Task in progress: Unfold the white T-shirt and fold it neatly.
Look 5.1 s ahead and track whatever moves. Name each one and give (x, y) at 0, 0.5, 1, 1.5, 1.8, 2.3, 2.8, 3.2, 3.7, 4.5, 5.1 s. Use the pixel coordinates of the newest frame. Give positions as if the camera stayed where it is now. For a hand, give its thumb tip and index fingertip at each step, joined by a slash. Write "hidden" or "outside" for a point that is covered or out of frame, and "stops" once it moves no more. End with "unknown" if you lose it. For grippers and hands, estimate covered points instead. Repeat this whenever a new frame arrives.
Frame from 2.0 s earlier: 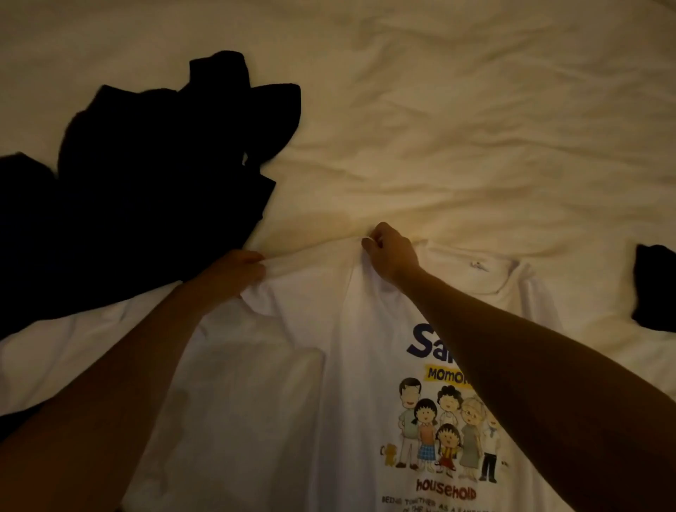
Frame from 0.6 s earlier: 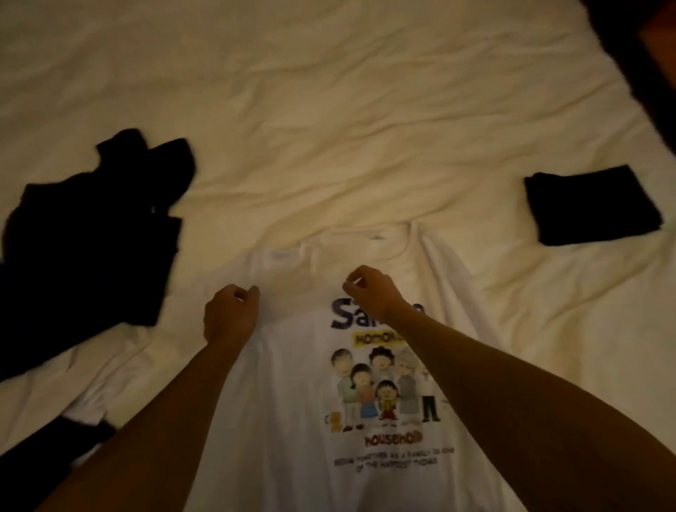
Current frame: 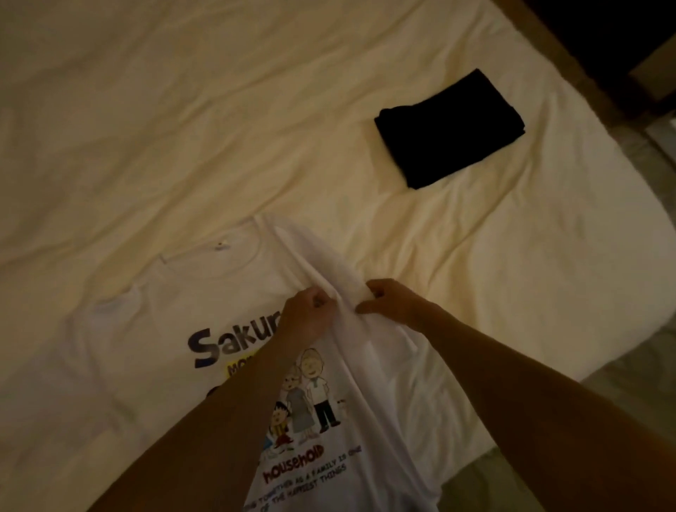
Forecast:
white printed T-shirt: (277, 417) (277, 418) (281, 413) (287, 443) (292, 494) outside outside outside outside (312, 510) (288, 465)
left hand: (333, 299)/(333, 307) (314, 294)/(316, 300) (244, 435)/(237, 429) outside outside outside outside outside outside outside outside
right hand: (352, 311)/(359, 298) (386, 184)/(390, 173) (376, 374)/(406, 352) (400, 448)/(419, 426) (404, 486)/(416, 462) outside outside outside/(479, 507) outside (470, 504)/(472, 501) (238, 448)/(240, 451)

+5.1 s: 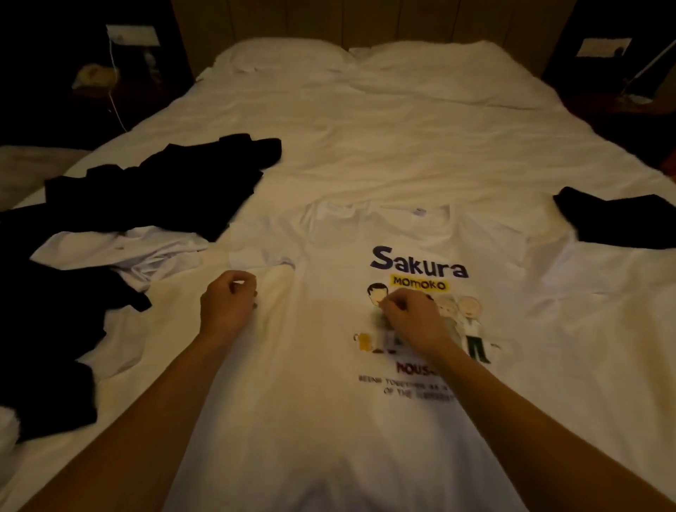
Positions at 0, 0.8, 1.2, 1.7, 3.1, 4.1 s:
white printed T-shirt: (412, 354) (396, 302) (386, 283) (421, 334) (410, 336) (460, 340)
left hand: (250, 276)/(255, 280) (241, 222)/(241, 228) (259, 185)/(259, 187) (387, 218)/(385, 222) (336, 212)/(329, 205) (575, 245)/(554, 249)
right hand: (384, 303)/(381, 311) (245, 240)/(245, 277) (250, 243)/(252, 245) (377, 256)/(361, 259) (398, 263)/(404, 272) (589, 281)/(586, 287)

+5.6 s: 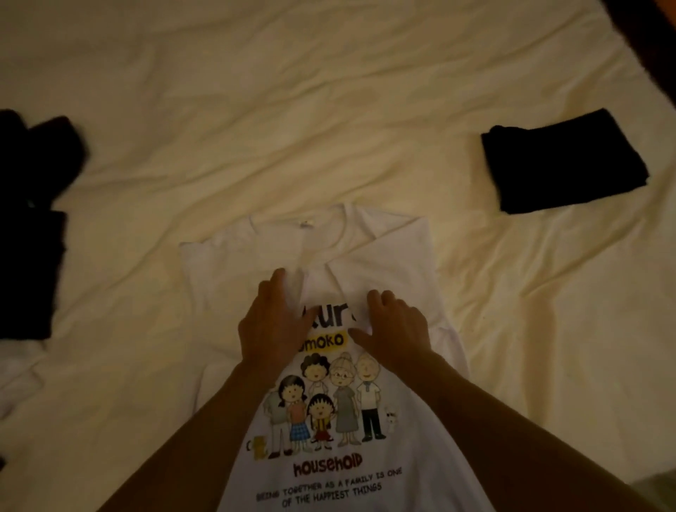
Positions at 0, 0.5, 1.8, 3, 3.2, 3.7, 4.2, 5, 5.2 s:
white printed T-shirt: (325, 406) (321, 403) (314, 355) (307, 334) (304, 341) (314, 391) (316, 386) stops
left hand: (314, 303)/(281, 271) (301, 297)/(284, 271) (262, 243)/(242, 217) (206, 155)/(203, 166) (200, 177)/(198, 185) (227, 358)/(230, 352) (187, 283)/(176, 290) (185, 272)/(176, 275) (185, 270)/(186, 273)
right hand: (348, 322)/(367, 299) (339, 323)/(349, 318) (331, 242)/(343, 238) (369, 148)/(387, 152) (382, 164)/(397, 173) (407, 328)/(411, 324) (412, 266)/(430, 267) (413, 247)/(422, 253) (410, 243)/(416, 256)

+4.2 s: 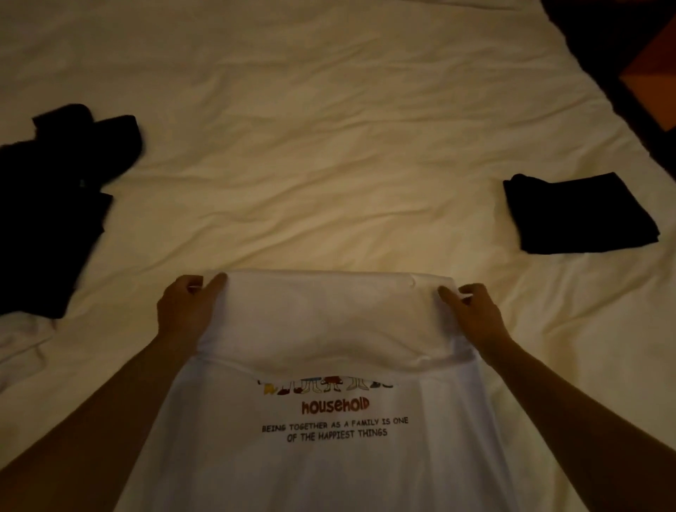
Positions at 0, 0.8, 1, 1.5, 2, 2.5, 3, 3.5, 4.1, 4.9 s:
white printed T-shirt: (333, 401) (332, 394) (333, 394) (337, 361) (336, 366) (335, 367) (336, 366) (341, 348) (340, 415) (348, 402)
left hand: (220, 275)/(205, 283) (218, 266)/(207, 269) (219, 264)/(218, 268) (268, 248)/(253, 227) (254, 275)/(232, 251) (228, 243)/(215, 251) (228, 239)/(224, 252) (211, 208)/(211, 215) (195, 355)/(194, 349) (214, 296)/(203, 307)
right hand: (440, 290)/(455, 295) (441, 273)/(447, 281) (438, 268)/(443, 283) (413, 256)/(425, 241) (405, 271)/(428, 245) (438, 247)/(447, 257) (435, 239)/(437, 258) (461, 203)/(465, 210) (481, 330)/(478, 331) (470, 291)/(478, 289)

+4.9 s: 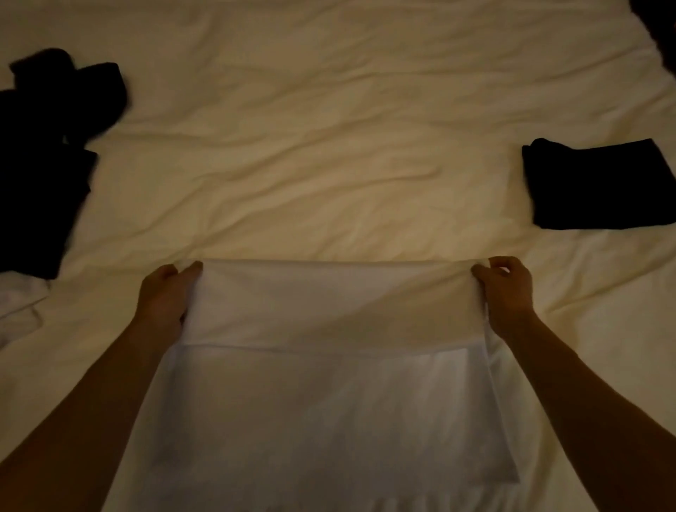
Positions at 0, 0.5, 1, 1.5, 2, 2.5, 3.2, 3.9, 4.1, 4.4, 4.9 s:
white printed T-shirt: (336, 372) (330, 378) (328, 378) (328, 378) (330, 377) (335, 378) (331, 446) stops
left hand: (203, 261)/(192, 273) (206, 300)/(173, 283) (327, 304)/(321, 267) (205, 289)/(177, 268) (202, 290)/(195, 284) (209, 282)/(191, 279) (147, 395)/(163, 386) (327, 449)/(315, 403) (327, 423)/(317, 385) (204, 417)/(178, 378) (186, 428)/(175, 403)
right hand: (473, 265)/(482, 263) (451, 300)/(471, 295) (365, 298)/(384, 269) (452, 289)/(480, 269) (447, 287)/(469, 284) (451, 271)/(464, 282) (514, 377)/(515, 371) (369, 446)/(378, 405) (351, 412)/(368, 372) (454, 411)/(482, 371) (479, 403)/(491, 387)

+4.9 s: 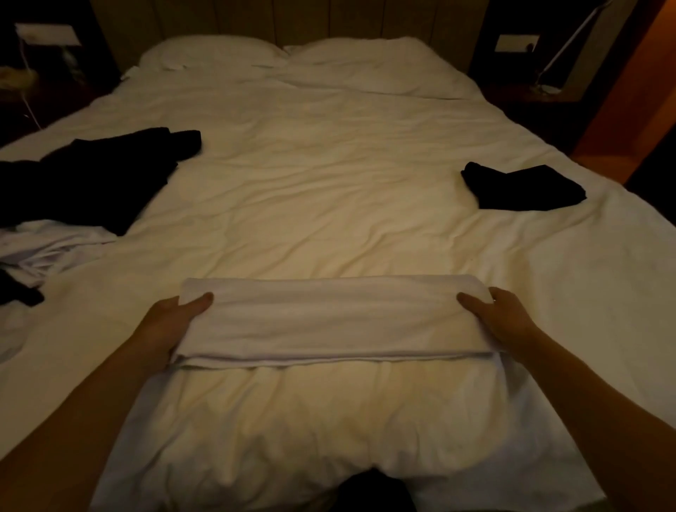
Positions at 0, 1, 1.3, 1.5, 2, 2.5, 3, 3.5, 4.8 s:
white printed T-shirt: (336, 320) (339, 320) (323, 317) (293, 311) (246, 318) (260, 321) (259, 324) (259, 325) (443, 227)
left hand: (216, 291)/(203, 298) (339, 295)/(337, 298) (340, 315)/(333, 297) (334, 319)/(323, 318) (213, 289)/(214, 298) (204, 310)/(204, 301) (189, 309)/(176, 296) (230, 321)/(218, 286) (402, 207)/(388, 210)
right hand: (457, 292)/(470, 296) (476, 295)/(475, 294) (423, 236)/(420, 228) (304, 225)/(300, 217) (192, 336)/(214, 295) (322, 349)/(333, 315) (304, 368)/(316, 318) (273, 316)/(310, 284) (496, 231)/(498, 233)

